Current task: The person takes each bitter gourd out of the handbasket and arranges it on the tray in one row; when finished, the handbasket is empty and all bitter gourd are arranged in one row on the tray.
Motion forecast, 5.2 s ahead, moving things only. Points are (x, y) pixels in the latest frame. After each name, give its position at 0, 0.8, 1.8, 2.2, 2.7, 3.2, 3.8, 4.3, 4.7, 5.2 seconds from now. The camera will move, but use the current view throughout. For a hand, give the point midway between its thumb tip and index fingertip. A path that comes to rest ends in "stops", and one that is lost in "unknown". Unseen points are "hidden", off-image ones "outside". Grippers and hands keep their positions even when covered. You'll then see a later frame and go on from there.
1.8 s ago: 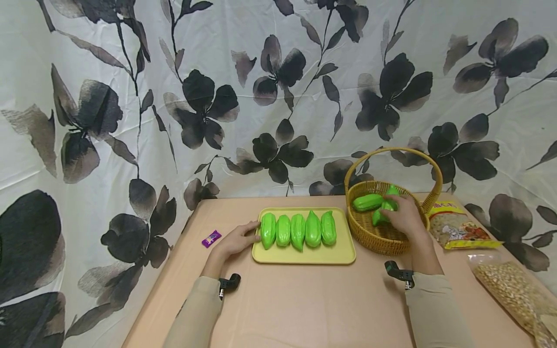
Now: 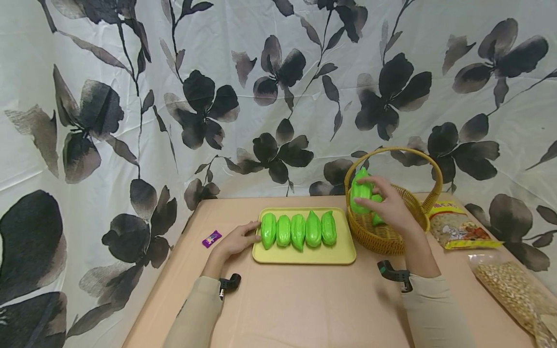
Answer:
green bitter gourd: (360, 193) (327, 198) (288, 214) (281, 215) (278, 216) stops
right hand: (356, 191) (322, 199) (282, 213) (273, 213) (270, 215) (269, 217) (269, 219) (280, 208) (308, 195) (332, 190)

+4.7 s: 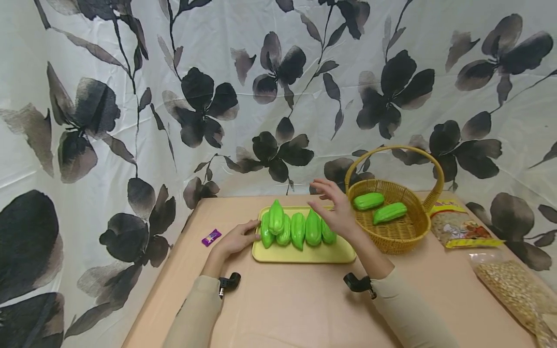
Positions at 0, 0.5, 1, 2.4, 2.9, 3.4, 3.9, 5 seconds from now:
green bitter gourd: (390, 212) (390, 212) (390, 212) (384, 213) (383, 216) (382, 218) (382, 213) (379, 197)
right hand: (308, 195) (332, 190) (357, 190) (384, 213) (383, 215) (383, 215) (380, 212) (377, 184)

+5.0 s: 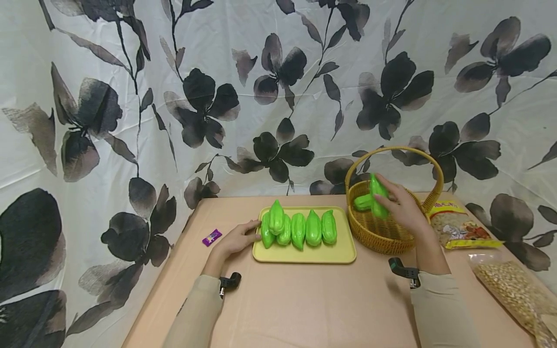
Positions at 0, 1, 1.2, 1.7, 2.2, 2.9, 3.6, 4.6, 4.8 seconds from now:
green bitter gourd: (379, 197) (347, 195) (341, 196) (326, 204) (309, 212) (296, 215) (294, 218) (292, 223) (292, 223)
right hand: (376, 184) (347, 185) (342, 186) (325, 194) (309, 200) (292, 204) (289, 206) (290, 212) (290, 212)

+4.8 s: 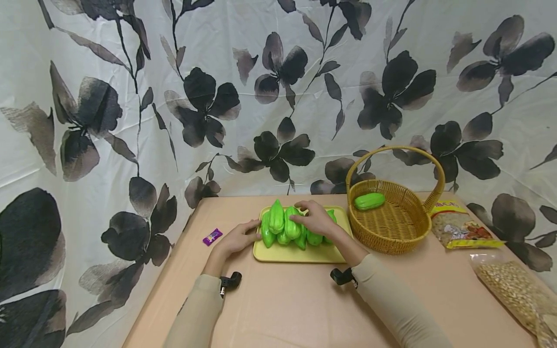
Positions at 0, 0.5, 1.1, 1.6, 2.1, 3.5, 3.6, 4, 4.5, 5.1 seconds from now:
green bitter gourd: (370, 201) (370, 201) (370, 201) (370, 201) (370, 201) (367, 202) (367, 202) (374, 199) (377, 192) (377, 180)
right hand: (290, 212) (292, 210) (321, 192) (352, 195) (362, 185) (362, 200) (362, 200) (368, 196) (372, 188) (373, 174)

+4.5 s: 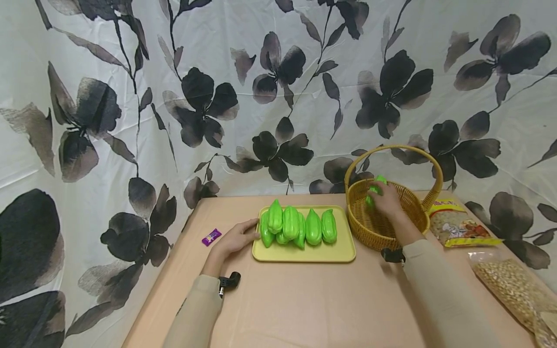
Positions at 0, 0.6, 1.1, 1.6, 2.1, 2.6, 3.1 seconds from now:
green bitter gourd: (375, 191) (375, 180) (371, 178) (366, 178) (347, 178) (324, 197) (313, 209)
right hand: (370, 187) (371, 173) (369, 171) (363, 172) (344, 175) (319, 193) (307, 205)

